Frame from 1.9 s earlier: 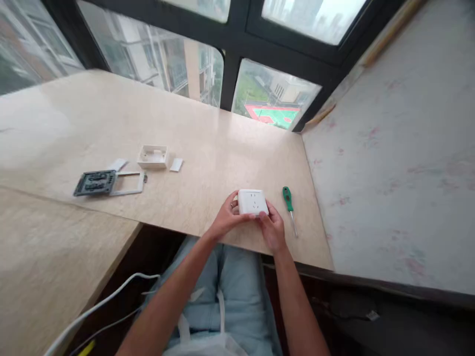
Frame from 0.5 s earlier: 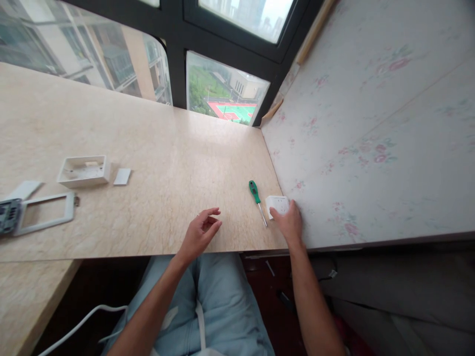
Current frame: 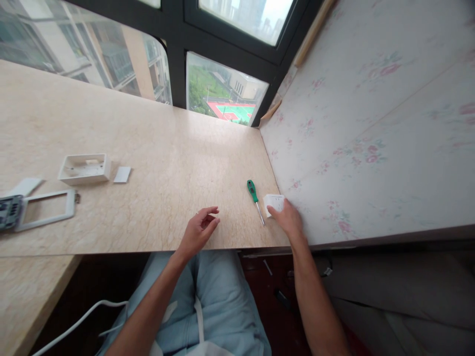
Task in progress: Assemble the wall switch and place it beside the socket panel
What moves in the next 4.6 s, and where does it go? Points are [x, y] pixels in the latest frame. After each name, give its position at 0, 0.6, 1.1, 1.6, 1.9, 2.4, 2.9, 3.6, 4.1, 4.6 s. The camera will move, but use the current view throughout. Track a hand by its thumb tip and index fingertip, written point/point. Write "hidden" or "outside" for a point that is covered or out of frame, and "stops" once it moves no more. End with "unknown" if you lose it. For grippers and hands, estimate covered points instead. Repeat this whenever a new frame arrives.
white switch back box: [85, 168] [85, 168] [85, 168] [85, 168] [85, 168] [96, 169] [176, 201] [196, 212] [199, 214] [214, 214]
left hand: [219, 220]/[218, 210] [217, 220]/[218, 213] [196, 221]/[199, 215] [77, 186]/[52, 178] [113, 182]/[41, 169] [115, 182]/[49, 161] [176, 221]/[151, 188] [204, 225]/[177, 207] [211, 229]/[182, 208] [208, 232]/[204, 211]
right hand: [270, 206]/[279, 204] [268, 207]/[275, 198] [240, 218]/[237, 215] [240, 221]/[239, 216] [240, 221]/[238, 216] [240, 221]/[239, 216] [241, 219]/[239, 215] stops

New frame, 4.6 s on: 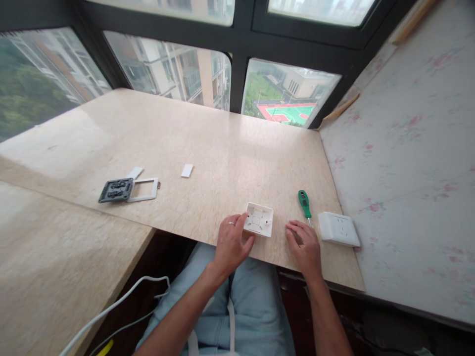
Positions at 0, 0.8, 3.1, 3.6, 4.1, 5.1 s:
dark grey switch mechanism plate: [117, 190] [117, 190] [124, 199] [197, 210] [237, 222] [282, 221]
left hand: [250, 236]/[249, 214] [241, 235]/[245, 223] unknown
right hand: [289, 230]/[285, 227] [288, 231]/[285, 227] [136, 213]/[125, 179] [207, 227]/[202, 199] [240, 241]/[240, 216] [274, 230]/[303, 219]

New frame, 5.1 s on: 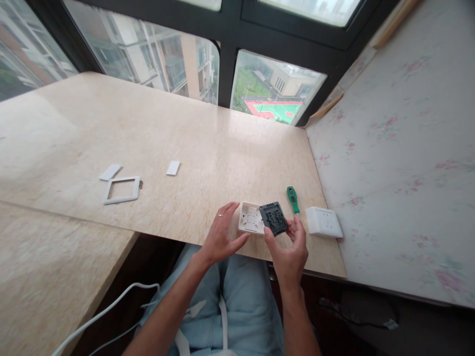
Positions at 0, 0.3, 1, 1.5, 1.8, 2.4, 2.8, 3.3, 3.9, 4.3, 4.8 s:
dark grey switch mechanism plate: [273, 219] [260, 218] [254, 219] stops
right hand: [266, 228]/[293, 215] [252, 225]/[278, 210] [246, 225]/[266, 211] [254, 235]/[264, 205] [257, 234]/[263, 207] [258, 236]/[264, 210] [258, 236]/[263, 211] [258, 237]/[262, 212] [257, 238]/[261, 213] stops

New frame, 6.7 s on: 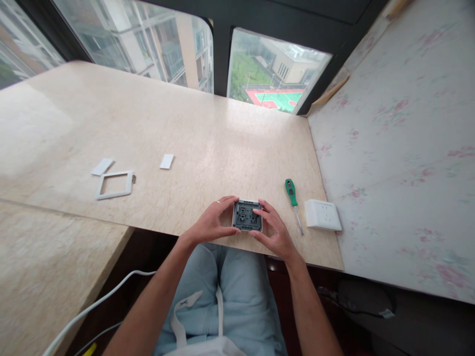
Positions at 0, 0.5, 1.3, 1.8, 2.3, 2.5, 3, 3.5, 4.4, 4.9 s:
small dark screw: [134, 179] [134, 179] [134, 179] [134, 179] [134, 179] [134, 179] [134, 181] [133, 183] [146, 186] [211, 204]
left hand: [240, 231]/[241, 199] [240, 232]/[241, 198] [239, 232]/[237, 195] [178, 183]/[175, 177] [129, 184]/[112, 176] [130, 192]/[109, 184] [136, 186]/[137, 180] [136, 186]/[138, 188] [144, 189]/[146, 189] [207, 206]/[208, 209]
right hand: [251, 231]/[253, 210] [252, 232]/[257, 205] [250, 232]/[259, 203] stops

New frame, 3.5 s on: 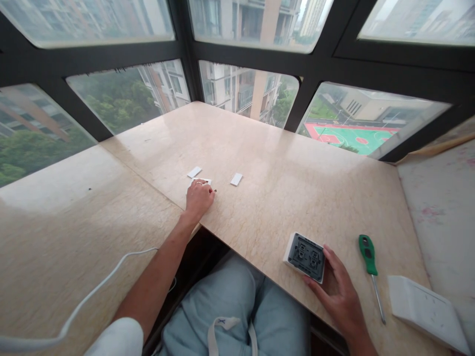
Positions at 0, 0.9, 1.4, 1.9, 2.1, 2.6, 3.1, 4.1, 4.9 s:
small dark screw: [212, 189] [222, 194] [276, 231] [304, 240] [304, 241] [301, 245] [301, 246] hidden hidden
left hand: [213, 192]/[213, 193] [221, 197]/[221, 197] [272, 231]/[271, 234] [296, 236]/[304, 242] [295, 237]/[305, 243] [293, 239]/[302, 245] [295, 242]/[304, 248] [298, 258]/[307, 244] [299, 265]/[303, 235]

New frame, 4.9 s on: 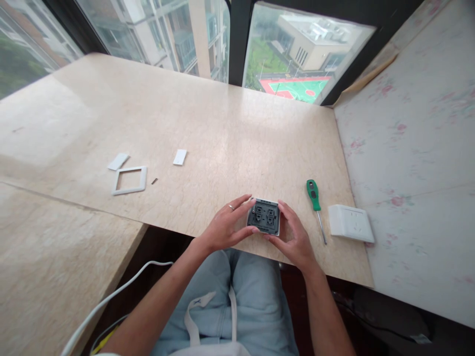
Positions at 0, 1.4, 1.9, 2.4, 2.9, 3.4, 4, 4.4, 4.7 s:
white switch back box: [264, 219] hidden hidden [266, 209] [264, 213] [262, 218] stops
dark grey switch mechanism plate: [264, 217] hidden hidden [266, 206] [258, 225] [262, 216] stops
small dark screw: [154, 181] [154, 181] [160, 185] [176, 193] [234, 216] [283, 218] [277, 215] stops
right hand: [266, 233]/[279, 204] [174, 184]/[164, 177] [160, 184]/[165, 187] [179, 195]/[180, 195] [233, 209]/[243, 209] [288, 217]/[286, 213] [282, 216]/[274, 214] [281, 217]/[272, 215] [279, 215]/[269, 214]

